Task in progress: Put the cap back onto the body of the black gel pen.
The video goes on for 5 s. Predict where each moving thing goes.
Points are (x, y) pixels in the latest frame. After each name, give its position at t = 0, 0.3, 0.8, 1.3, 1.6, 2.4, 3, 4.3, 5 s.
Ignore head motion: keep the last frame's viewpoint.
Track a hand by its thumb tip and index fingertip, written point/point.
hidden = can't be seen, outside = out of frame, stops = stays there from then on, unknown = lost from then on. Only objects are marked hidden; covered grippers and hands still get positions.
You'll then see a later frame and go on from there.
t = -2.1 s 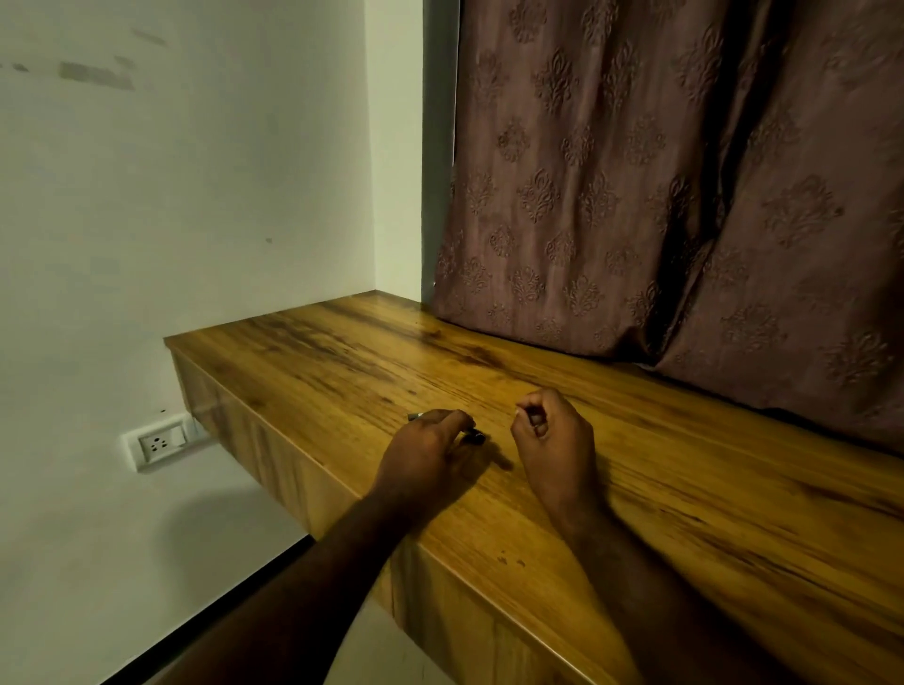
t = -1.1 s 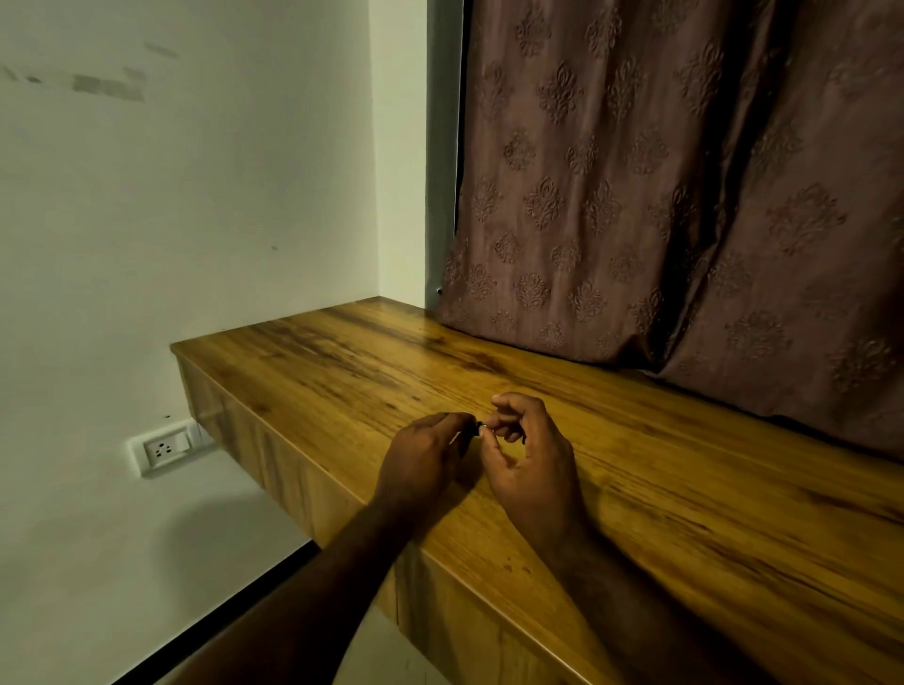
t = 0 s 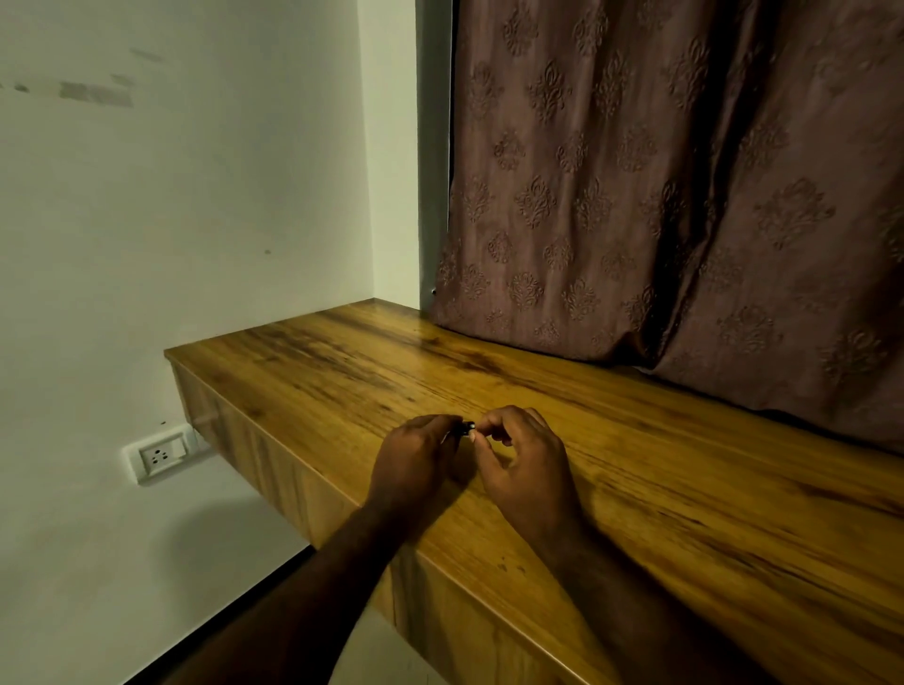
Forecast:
black pen: (453, 432) (453, 434) (453, 430) (459, 428) (459, 428) (458, 426) (462, 424) (472, 434) (509, 426)
small black pen cap: hidden hidden hidden (520, 437) (518, 433) (512, 420) (505, 413) (510, 427) (556, 397)
left hand: (464, 430)/(469, 415) (464, 432)/(467, 418) (462, 434)/(463, 419) (461, 429)/(468, 417) (460, 433)/(466, 419) (458, 432)/(461, 424) (457, 432)/(460, 420) (464, 441)/(472, 427) (492, 450)/(486, 451)
right hand: (475, 435)/(475, 429) (476, 434)/(473, 427) (493, 424)/(497, 424) (525, 441)/(512, 410) (528, 443)/(507, 427) (500, 416)/(492, 404) (510, 415)/(498, 405) (512, 415)/(510, 433) (532, 396)/(528, 405)

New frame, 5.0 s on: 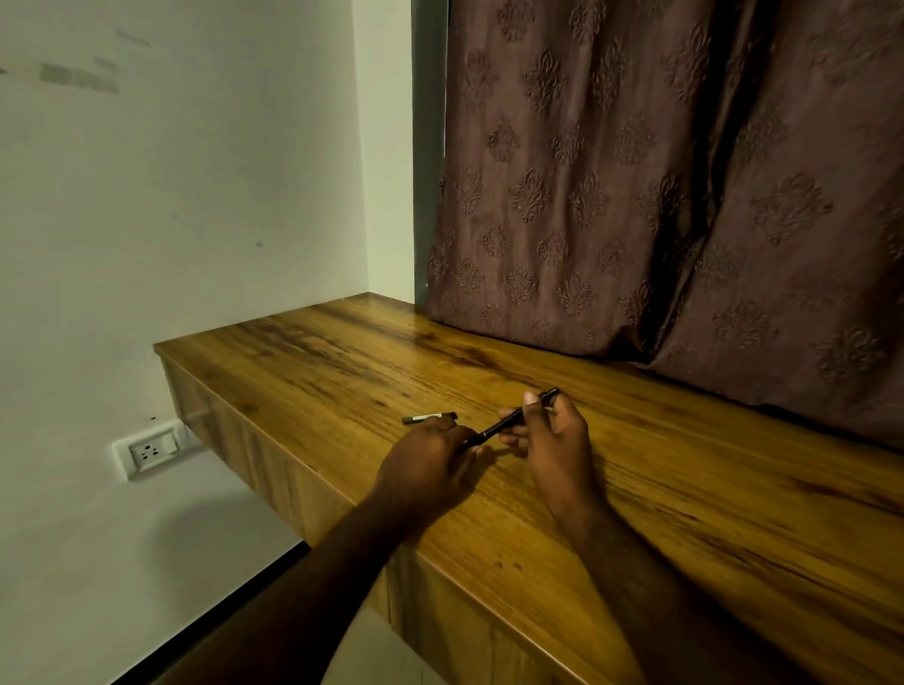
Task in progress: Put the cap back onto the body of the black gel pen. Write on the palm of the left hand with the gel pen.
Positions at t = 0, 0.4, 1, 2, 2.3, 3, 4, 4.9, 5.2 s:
black pen: (504, 422) (513, 419) (535, 411) (526, 415) (524, 412) (518, 416) (584, 430) (511, 398) (507, 401)
small black pen cap: (552, 393) (544, 379) (571, 370) (559, 371) (559, 369) (552, 371) (629, 390) (539, 352) (542, 356)
left hand: (487, 447)/(481, 447) (501, 453)/(490, 462) (457, 457)/(467, 451) (463, 463)/(476, 463) (450, 448)/(472, 457) (452, 402)/(465, 439) (465, 396)/(487, 451) (438, 388)/(478, 452) (439, 387)/(475, 451)
right hand: (528, 393)/(523, 401) (505, 415)/(545, 359) (533, 400)/(580, 346) (523, 401)/(559, 349) (526, 393)/(559, 347) (520, 396)/(550, 349) (637, 370)/(603, 408) (541, 335)/(523, 374) (543, 341)/(520, 378)

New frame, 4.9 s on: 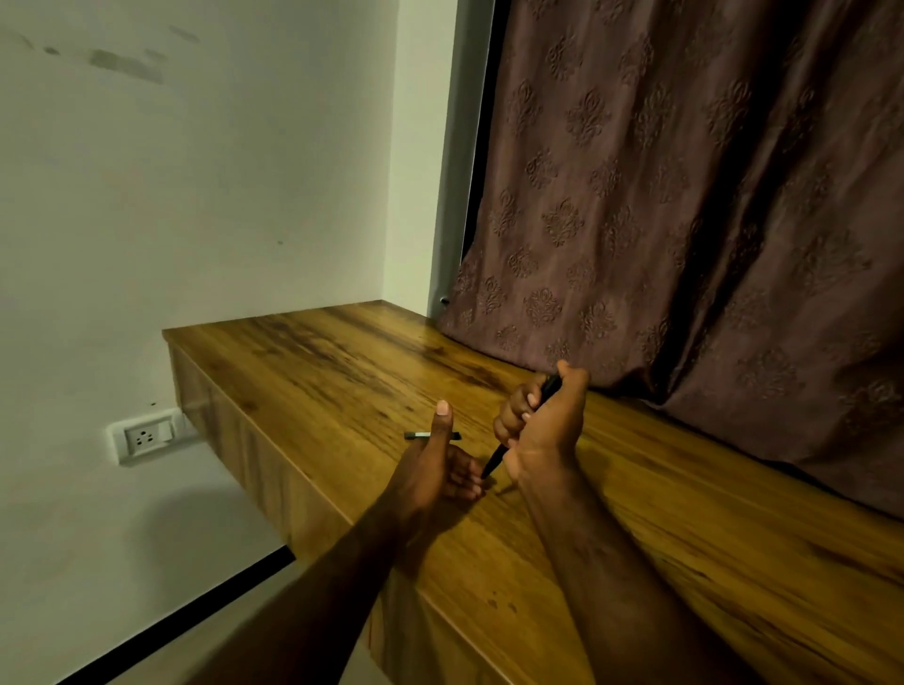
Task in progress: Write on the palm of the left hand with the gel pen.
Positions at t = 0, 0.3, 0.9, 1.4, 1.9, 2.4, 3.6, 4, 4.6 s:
black pen: (521, 425) (517, 428) (540, 450) (534, 446) (537, 445) (534, 448) (536, 443) (540, 439) (547, 431)
small black pen cap: (555, 381) (557, 385) (580, 415) (577, 414) (582, 412) (576, 411) (581, 409) (585, 407) (592, 402)
left hand: (447, 407)/(480, 477) (448, 406)/(477, 475) (428, 403)/(480, 458) (405, 388)/(481, 455) (405, 386)/(488, 467) (410, 387)/(492, 477) stops
right hand: (558, 364)/(537, 402) (560, 370)/(533, 405) (585, 398)/(562, 425) (579, 397)/(555, 423) (587, 397)/(558, 421) (581, 396)/(556, 422) (593, 394)/(555, 423) unknown

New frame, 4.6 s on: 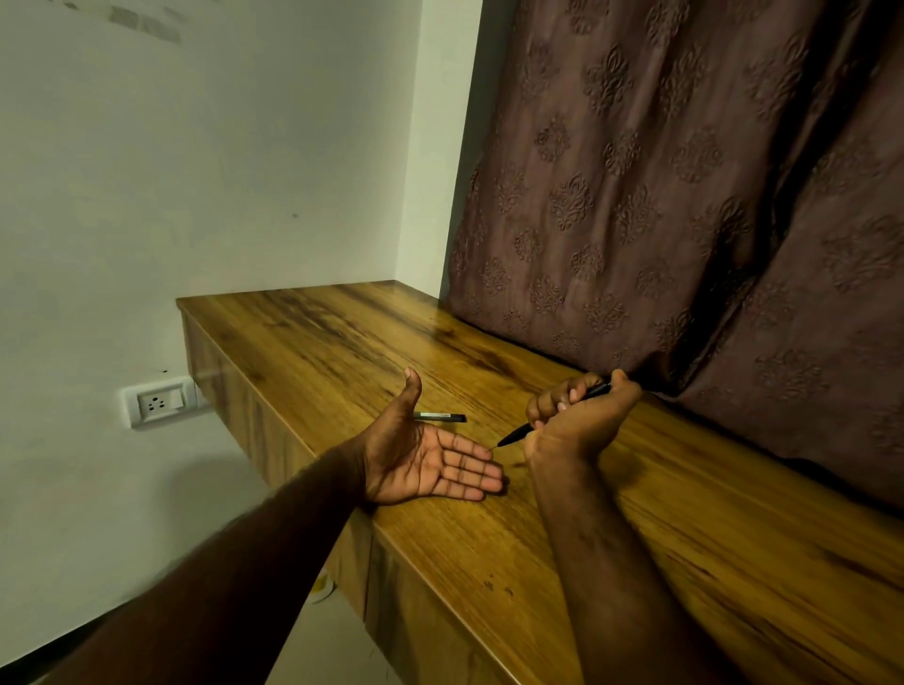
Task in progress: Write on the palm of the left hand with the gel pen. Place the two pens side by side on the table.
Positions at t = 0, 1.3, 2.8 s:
black pen: (555, 415) (459, 414) (448, 425)
small black pen cap: (605, 388) (507, 417) (490, 429)
left hand: (422, 367)/(496, 465) (403, 411)/(404, 413) (397, 412)/(396, 414)
right hand: (605, 369)/(562, 393) (493, 414)/(494, 412) (474, 427)/(481, 410)

